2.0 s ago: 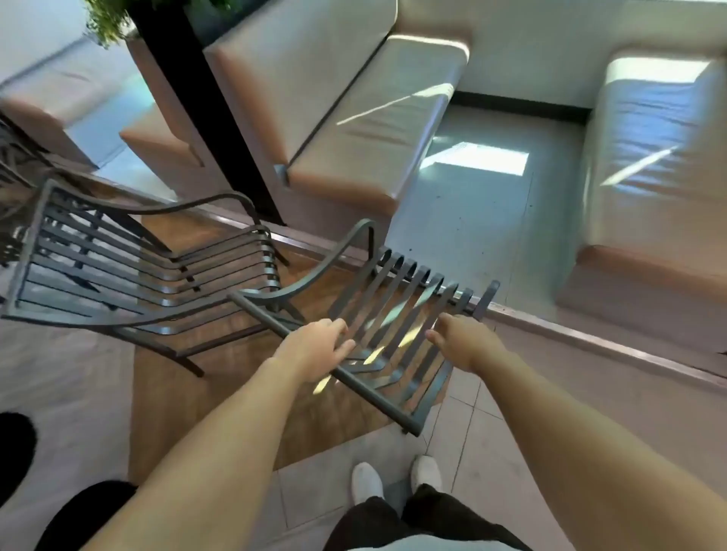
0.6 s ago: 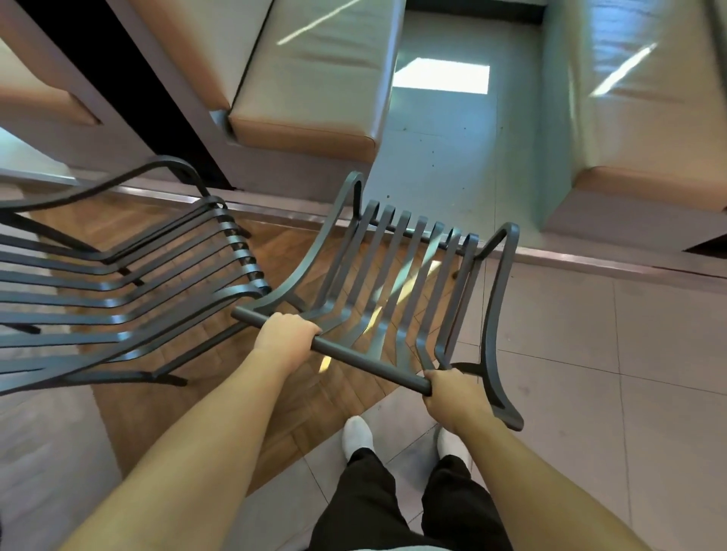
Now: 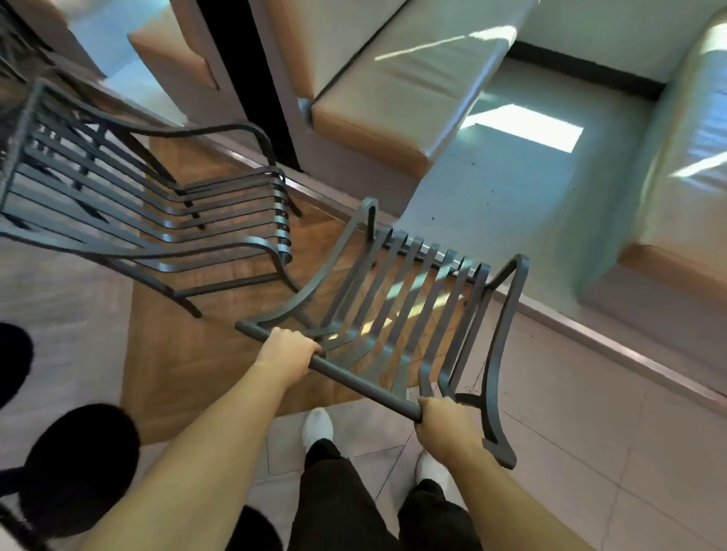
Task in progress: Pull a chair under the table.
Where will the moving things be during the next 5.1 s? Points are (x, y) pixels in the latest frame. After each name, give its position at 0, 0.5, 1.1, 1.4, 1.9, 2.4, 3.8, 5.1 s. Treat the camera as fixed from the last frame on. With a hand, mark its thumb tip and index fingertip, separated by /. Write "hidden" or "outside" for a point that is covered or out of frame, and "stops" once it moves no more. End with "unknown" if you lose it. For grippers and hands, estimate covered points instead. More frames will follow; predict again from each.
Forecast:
dark metal slatted armchair: (392, 329) (406, 349) (438, 366) (452, 379) (459, 394) (468, 394) (420, 421) (269, 528)
left hand: (305, 351)/(319, 341) (348, 413)/(347, 394) (422, 468)/(415, 445) (477, 511)/(459, 489) (521, 525)/(497, 518) (567, 499)/(539, 497) (525, 437)/(522, 444) (355, 471)/(355, 475)
right hand: (420, 415)/(415, 412) (476, 438)/(465, 432) (549, 438)/(540, 437) (583, 437)/(568, 437) (589, 408)/(577, 409) (584, 368)/(569, 369) (430, 314)/(427, 327) (238, 386)/(246, 404)

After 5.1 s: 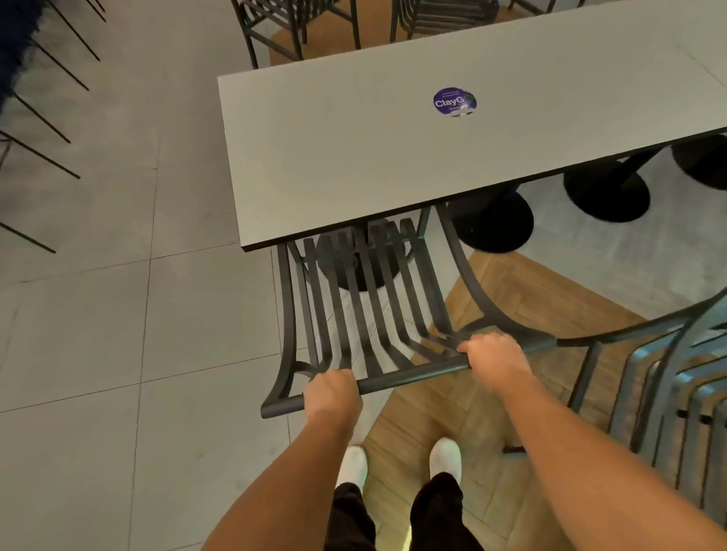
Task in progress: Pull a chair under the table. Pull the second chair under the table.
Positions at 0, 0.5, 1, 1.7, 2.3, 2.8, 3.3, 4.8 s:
dark metal slatted armchair: (369, 312) (389, 309) (624, 279) stops
left hand: (347, 390)/(344, 386) (399, 386)/(389, 363) (609, 362)/(581, 348) outside/(700, 309) outside outside outside outside
right hand: (479, 356)/(459, 349) (466, 368)/(469, 346) (663, 355)/(652, 362) outside outside outside outside outside

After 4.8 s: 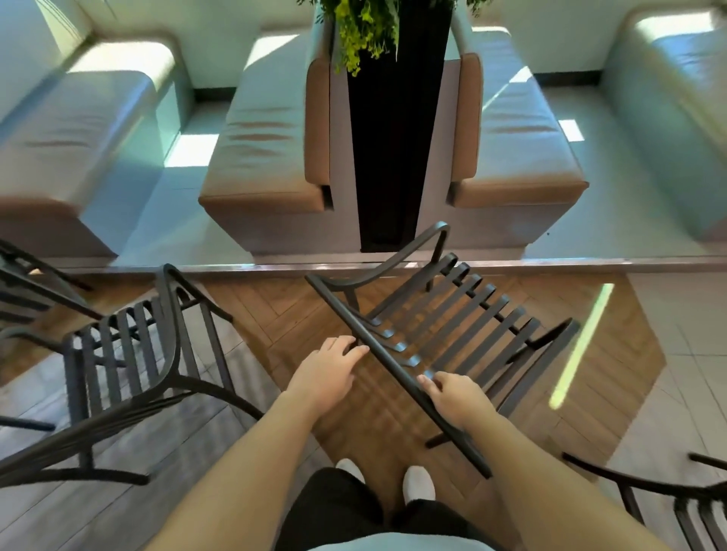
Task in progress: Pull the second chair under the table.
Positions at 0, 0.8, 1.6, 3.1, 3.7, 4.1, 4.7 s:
dark metal slatted armchair: (437, 335) (431, 338) (428, 338) (409, 309) (401, 320) (410, 349) (433, 368)
left hand: (353, 370)/(366, 339) (342, 318)/(361, 304) (343, 307)/(358, 312) (333, 278)/(354, 290) (349, 252)/(361, 272) (373, 263)/(384, 285) (410, 281)/(416, 298)
right hand: (420, 374)/(429, 385) (416, 400)/(425, 392) (419, 402)/(425, 391) (361, 341)/(382, 356) (328, 326)/(342, 343) (329, 336)/(332, 351) (352, 336)/(352, 354)

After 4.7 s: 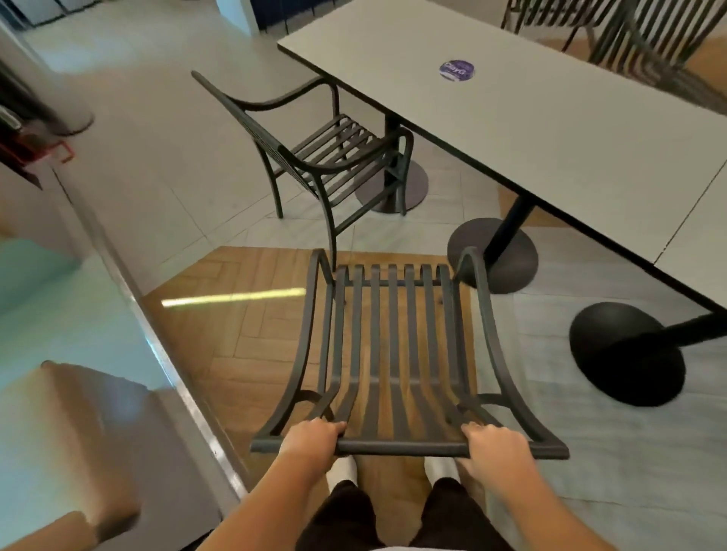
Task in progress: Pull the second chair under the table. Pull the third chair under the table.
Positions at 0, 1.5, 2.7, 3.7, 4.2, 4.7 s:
dark metal slatted armchair: (395, 358) (427, 304) (454, 285) (484, 250) stops
left hand: (336, 445)/(346, 424) (355, 263)/(374, 263) (394, 260)/(405, 247) (664, 388)/(640, 375) outside outside
right hand: (453, 448)/(462, 433) (446, 315)/(448, 313) (471, 273)/(494, 286) outside/(715, 530) outside outside

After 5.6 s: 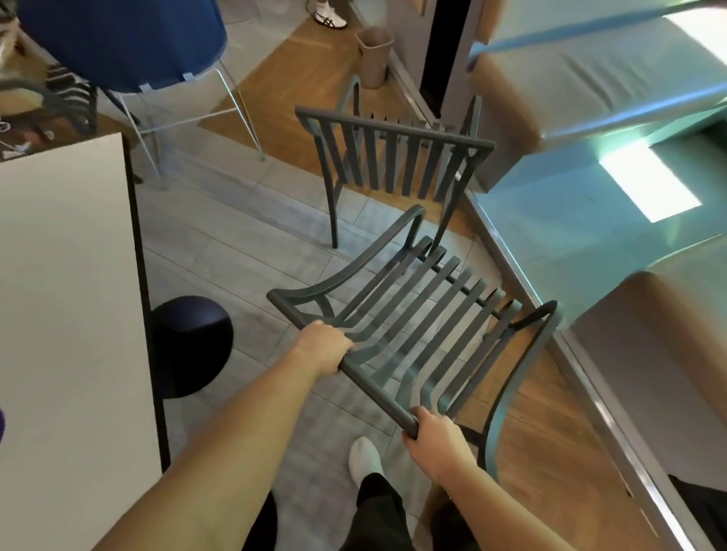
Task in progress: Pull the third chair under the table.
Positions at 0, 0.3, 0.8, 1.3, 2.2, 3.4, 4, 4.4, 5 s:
dark metal slatted armchair: (415, 335) (416, 335) (422, 353) (436, 356) (458, 373) (501, 461) (506, 491) (453, 536) outside
left hand: (336, 359)/(346, 350) (339, 362)/(351, 349) (376, 412)/(378, 394) (450, 450)/(438, 428) (514, 489)/(503, 466) (644, 532)/(611, 514) (621, 494)/(610, 514) (557, 538)/(532, 536) outside
right hand: (403, 427)/(407, 404) (414, 434)/(406, 394) (474, 461)/(449, 423) (557, 457)/(519, 431) (606, 429)/(566, 423) (594, 387)/(579, 418) (546, 392)/(540, 423) (484, 422)/(477, 455) (409, 460)/(401, 494)

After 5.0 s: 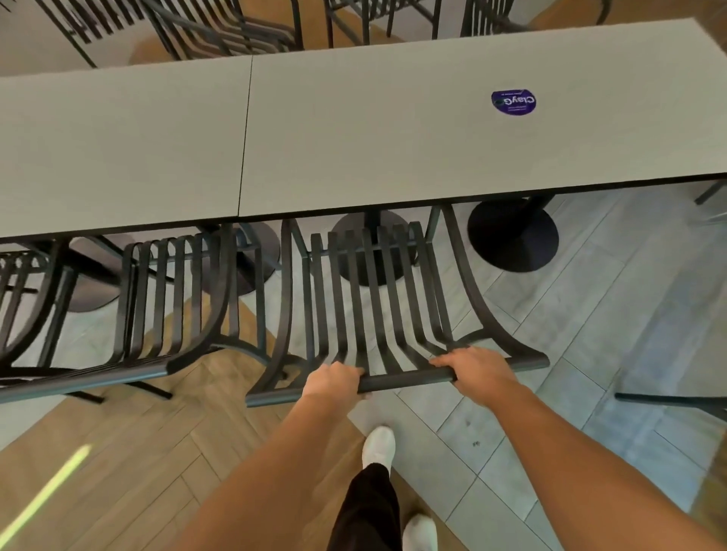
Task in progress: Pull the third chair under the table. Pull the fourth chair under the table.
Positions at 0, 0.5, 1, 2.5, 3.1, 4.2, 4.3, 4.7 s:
dark metal slatted armchair: (377, 312) (375, 301) (356, 277) stops
left hand: (366, 390)/(362, 376) (408, 377)/(384, 352) (550, 365)/(515, 366) outside outside outside outside outside
right hand: (457, 369)/(429, 354) (447, 360)/(462, 342) (650, 397)/(647, 423) outside outside outside outside outside

